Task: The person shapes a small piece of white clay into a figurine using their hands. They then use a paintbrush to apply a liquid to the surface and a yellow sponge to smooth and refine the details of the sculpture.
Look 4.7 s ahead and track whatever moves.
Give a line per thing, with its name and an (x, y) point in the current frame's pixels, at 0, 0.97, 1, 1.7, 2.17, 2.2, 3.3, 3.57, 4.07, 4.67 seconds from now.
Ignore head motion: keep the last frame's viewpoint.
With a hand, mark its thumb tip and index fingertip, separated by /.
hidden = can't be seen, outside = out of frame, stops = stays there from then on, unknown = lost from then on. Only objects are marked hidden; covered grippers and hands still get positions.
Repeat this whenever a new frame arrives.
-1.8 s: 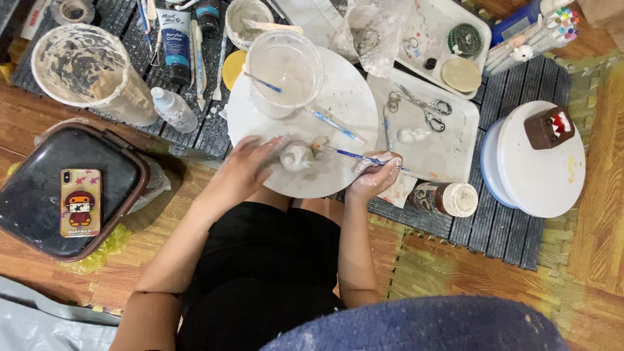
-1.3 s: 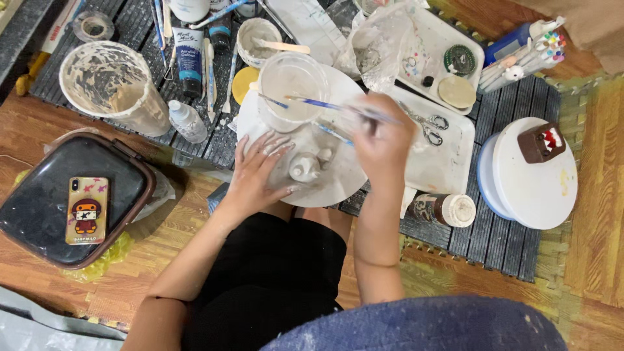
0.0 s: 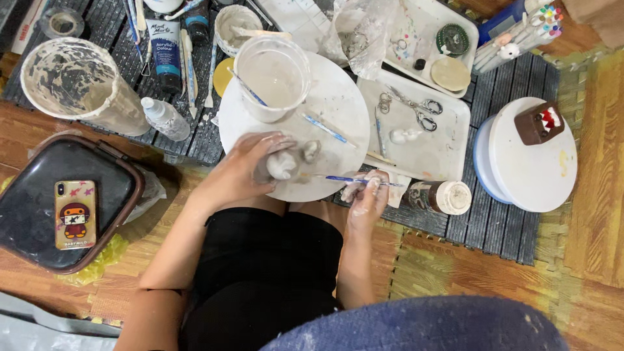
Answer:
blue paintbrush: (355, 180) (355, 174) (354, 172) (347, 175) (342, 172) (340, 171) (339, 194) (355, 187) (357, 189) (361, 184)
left hand: (272, 186)/(286, 141) (265, 176)/(264, 141) (265, 176)/(264, 141) (276, 181)/(269, 139) (274, 180)/(264, 137) (275, 180)/(264, 136) (281, 185)/(273, 139) stops
right hand: (374, 178)/(371, 173) (370, 173)/(363, 174) (374, 172)/(367, 172) (371, 175)/(365, 174) (363, 173)/(355, 172) (359, 174)/(353, 172) (365, 202)/(360, 196) (382, 188)/(373, 188) (382, 190)/(373, 189) (382, 185)/(376, 182)

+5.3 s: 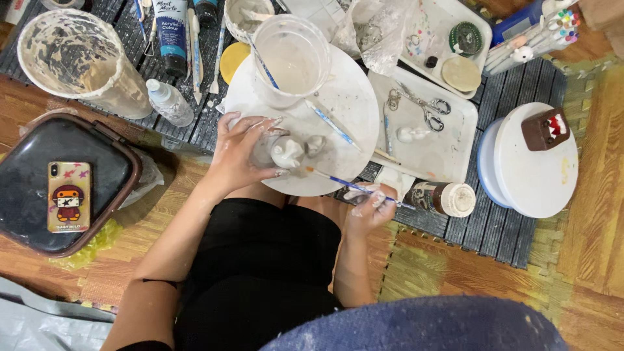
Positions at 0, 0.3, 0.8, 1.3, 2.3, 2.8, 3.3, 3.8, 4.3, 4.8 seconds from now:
white clay figurine: (287, 152) (286, 153) (287, 152) (291, 161) (270, 150) (217, 161) (214, 167) (218, 156) (253, 169) (273, 154)
blue paintbrush: (359, 188) (360, 175) (362, 169) (371, 164) (391, 148) (271, 57) stops
round yellow sponge: (232, 61) (232, 61) (232, 61) (232, 61) (232, 61) (232, 61) (263, 59) (189, 36) (323, 176) (334, 170)
left hand: (279, 175)/(276, 122) (285, 181)/(287, 125) (275, 173)/(293, 126) (280, 182)/(299, 131) (271, 164)/(268, 114) (224, 179)/(204, 129) (222, 183)/(198, 139) (226, 172)/(201, 132) (259, 185)/(243, 138) (275, 165)/(267, 129)
right hand: (380, 192)/(373, 189) (384, 180)/(379, 174) (386, 172)/(380, 165) (392, 168)/(384, 162) (411, 163)/(414, 156) (288, 99)/(314, 78) (239, 55)/(238, 49) (203, 64)/(213, 43) (358, 160)/(326, 145) (357, 157)/(349, 146)

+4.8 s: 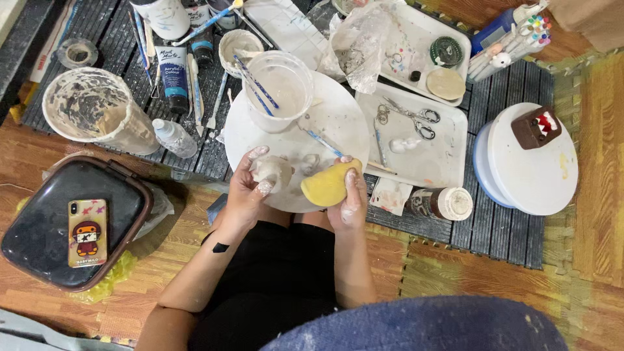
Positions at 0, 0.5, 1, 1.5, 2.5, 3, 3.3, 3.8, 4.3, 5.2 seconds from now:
white clay figurine: (272, 174) (270, 173) (268, 173) (267, 173) (257, 165) (270, 181) (269, 178) (267, 167) (264, 165) (270, 178)
round yellow sponge: (331, 183) (328, 177) (296, 178) (292, 179) (295, 202) (304, 190) (323, 189) (293, 196) (300, 211) (343, 187)
left hand: (274, 183)/(265, 150) (273, 182)/(265, 150) (274, 177)/(269, 148) (276, 181)/(272, 148) (282, 186)/(245, 141) (291, 203)/(260, 150) (286, 198)/(264, 145) (275, 179)/(268, 145) (287, 186)/(252, 135) (268, 200)/(259, 156)
right hand: (352, 169)/(344, 160) (331, 184)/(345, 148) (290, 177)/(296, 166) (293, 179)/(291, 171) (292, 194)/(298, 187) (304, 188)/(300, 187) (318, 188)/(318, 180) (291, 189)/(302, 178) (307, 199)/(312, 185) (357, 180)/(366, 172)

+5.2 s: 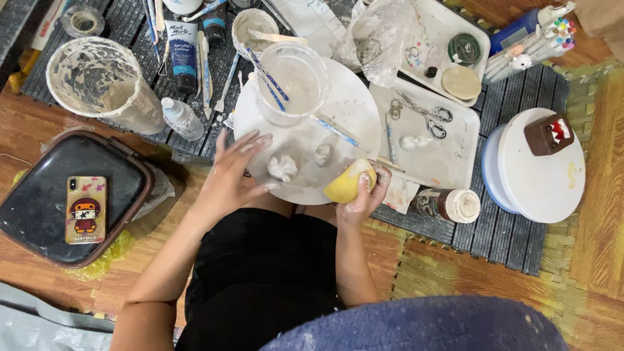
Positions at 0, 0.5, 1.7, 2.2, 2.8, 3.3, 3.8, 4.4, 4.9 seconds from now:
left hand: (275, 191)/(269, 146) (280, 192)/(281, 166) (286, 201)/(277, 173) (286, 195)/(274, 164) (297, 218)/(295, 197) (284, 193)/(280, 157) (283, 195)/(278, 173) (297, 209)/(301, 180) (284, 232)/(289, 185)

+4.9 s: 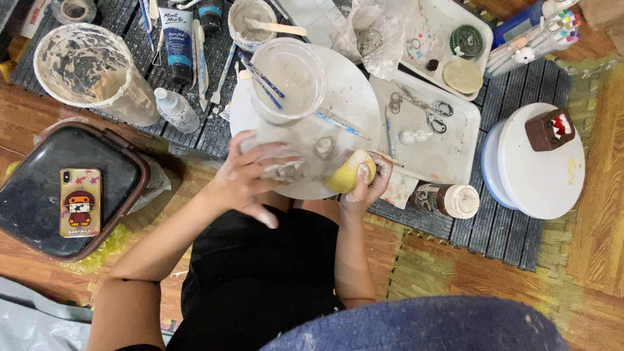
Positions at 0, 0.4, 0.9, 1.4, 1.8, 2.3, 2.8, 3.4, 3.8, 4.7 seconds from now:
white clay figurine: (289, 168) (289, 168) (289, 168) (289, 168) (289, 168) (289, 168) (299, 171) stops
left hand: (280, 228)/(285, 181) (295, 213)/(298, 164) (269, 220)/(259, 194) (277, 183)/(271, 166) (271, 201)/(269, 181) (279, 192)/(276, 169) (306, 193)/(293, 157) (291, 205)/(278, 158) (296, 196)/(293, 153) (276, 188)/(278, 163)

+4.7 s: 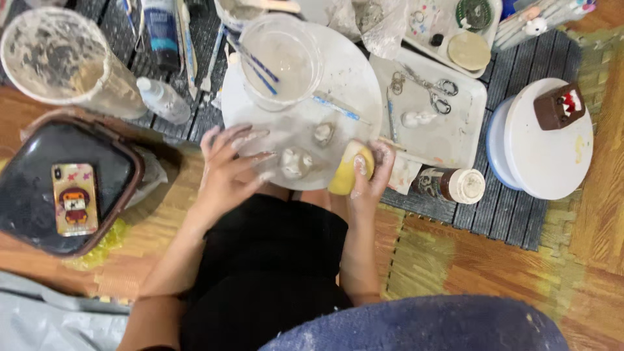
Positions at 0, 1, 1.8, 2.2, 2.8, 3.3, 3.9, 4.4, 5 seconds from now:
white clay figurine: (294, 162) (284, 160) (284, 165) (281, 166) (282, 164) (279, 167) (282, 162) (292, 166) (490, 136)
round yellow sponge: (350, 168) (316, 176) (334, 169) (339, 171) (319, 190) (376, 91) (346, 86) stops
left hand: (269, 182)/(270, 156) (277, 183)/(262, 134) (285, 189)/(266, 138) (277, 185)/(254, 146) (280, 186)/(265, 136) (277, 190)/(251, 136) (257, 172)/(258, 131) (267, 178)/(261, 136) (306, 175)/(303, 146)
right hand: (357, 161)/(369, 149) (312, 166)/(316, 156) (318, 171)/(322, 159) (320, 176)/(327, 155) (303, 195)/(314, 163) (363, 98)/(378, 70) (266, 188)/(289, 140) (282, 182)/(298, 144) (474, 145)/(521, 116)

